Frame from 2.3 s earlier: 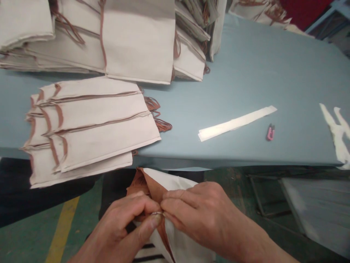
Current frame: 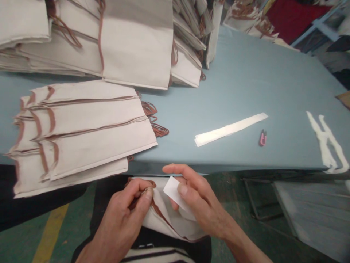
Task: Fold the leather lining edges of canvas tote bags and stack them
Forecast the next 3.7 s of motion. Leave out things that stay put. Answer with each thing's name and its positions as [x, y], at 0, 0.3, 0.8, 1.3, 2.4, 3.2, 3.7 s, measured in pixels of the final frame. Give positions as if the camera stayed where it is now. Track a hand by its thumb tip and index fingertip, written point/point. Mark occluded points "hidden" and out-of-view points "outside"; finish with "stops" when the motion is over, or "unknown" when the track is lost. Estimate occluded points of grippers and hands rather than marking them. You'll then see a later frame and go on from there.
canvas tote bag with brown leather lining: [167, 216] [165, 223] [163, 228] [165, 224] [181, 222] [182, 232] [164, 238]
white fabric strip: [176, 193] [168, 196] [167, 200] [166, 199] [202, 173] [190, 184] [153, 211]
left hand: [153, 189]/[154, 200] [156, 200]/[157, 196] [155, 196]/[154, 213] [153, 194]/[149, 210] [183, 200]/[181, 190] [174, 204]/[160, 218] [156, 203]/[152, 220]
right hand: [175, 185]/[161, 173] [170, 195]/[157, 173] [160, 195]/[163, 203] [161, 192]/[165, 202] [211, 137]/[209, 136] [209, 130]/[204, 144] [166, 215]/[153, 200]

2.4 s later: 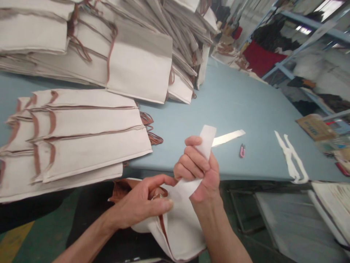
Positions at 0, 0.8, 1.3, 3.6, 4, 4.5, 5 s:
canvas tote bag with brown leather lining: [172, 223] [174, 230] [158, 235] [150, 197] [150, 200] [153, 199] [150, 202]
white fabric strip: [192, 175] [182, 187] [148, 211] [163, 207] [162, 184] [163, 183] [160, 184]
left hand: [175, 201]/[173, 194] [168, 204]/[153, 220] [152, 202]/[146, 222] [150, 180]/[157, 194] [153, 178]/[165, 188] [155, 176]/[166, 187] [150, 180]/[161, 185]
right hand: [200, 144]/[198, 144] [198, 141]/[195, 153] [160, 214]/[151, 197] [162, 205]/[168, 225] [162, 179]/[167, 192] [162, 177]/[162, 187] [160, 178]/[159, 186]

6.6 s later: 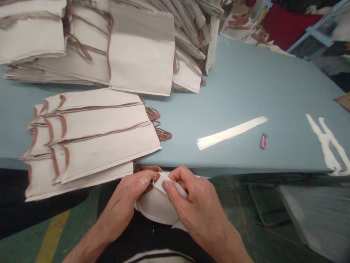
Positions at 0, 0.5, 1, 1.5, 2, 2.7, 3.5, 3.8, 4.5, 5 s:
canvas tote bag with brown leather lining: [157, 203] [161, 203] [160, 202] [160, 200] [161, 201] [164, 212] [167, 227] [172, 234] [170, 224] [172, 226]
white fabric strip: [168, 186] [171, 190] [166, 195] [162, 195] [161, 197] [172, 227] [167, 235] [162, 242] [170, 236] [168, 235]
left hand: [153, 176]/[157, 192] [159, 185]/[161, 199] [154, 192]/[162, 205] [155, 192]/[160, 206] [156, 183]/[160, 205] [151, 197]/[155, 216] [150, 191]/[155, 215] [147, 204]/[149, 217] [154, 210]/[145, 220] [154, 195]/[145, 215]
right hand: [168, 181]/[168, 189] [166, 183]/[168, 191] [164, 185]/[169, 196] [163, 186]/[163, 194] [163, 186]/[163, 195] [152, 198]/[164, 199] [160, 180]/[157, 180] [152, 205]/[143, 175] [151, 216]/[180, 201] [155, 205]/[176, 200]

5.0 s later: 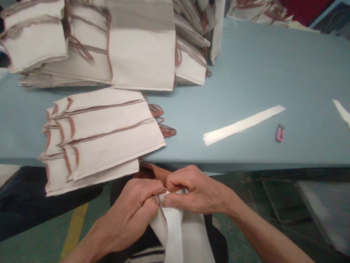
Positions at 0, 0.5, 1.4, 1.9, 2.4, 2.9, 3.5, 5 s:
canvas tote bag with brown leather lining: [178, 223] [179, 224] [176, 219] [176, 224] [172, 221] [175, 230] [174, 222] [176, 235]
white fabric strip: [174, 232] [179, 235] [167, 226] [175, 237] [162, 232] [167, 248] [171, 241] [169, 245]
left hand: [159, 192]/[150, 211] [157, 198]/[159, 211] [150, 198]/[166, 191] [150, 207]/[161, 198] [155, 197]/[153, 210] [161, 215]/[146, 229] [165, 209]/[153, 228] [166, 205]/[151, 233]
right hand: [160, 202]/[181, 197] [169, 203]/[179, 203] [162, 193]/[166, 194] [169, 205]/[171, 207] [168, 198]/[168, 206] [166, 211]/[169, 222] [183, 214]/[177, 223] [150, 206]/[176, 207]

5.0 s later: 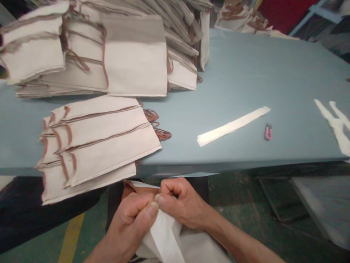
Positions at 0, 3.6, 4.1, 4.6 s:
canvas tote bag with brown leather lining: [115, 153] [115, 153] [115, 153] [105, 149]
small stack of canvas tote bags: [100, 131] [100, 131] [100, 131] [90, 140]
left hand: [161, 201]/[149, 231] outside [37, 156]/[54, 148] [26, 178]/[22, 168]

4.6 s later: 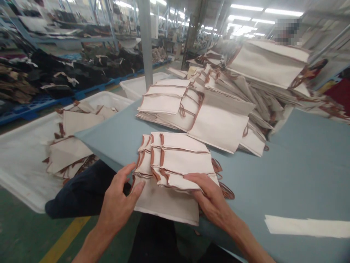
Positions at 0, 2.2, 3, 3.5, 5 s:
canvas tote bag with brown leather lining: [186, 181] outside outside outside outside
small stack of canvas tote bags: [174, 165] [169, 158] [168, 156] stops
left hand: [137, 177]/[131, 165] [181, 147]/[178, 142] [246, 254]/[265, 239] unknown
right hand: [194, 188]/[183, 180] outside outside outside [234, 262]/outside

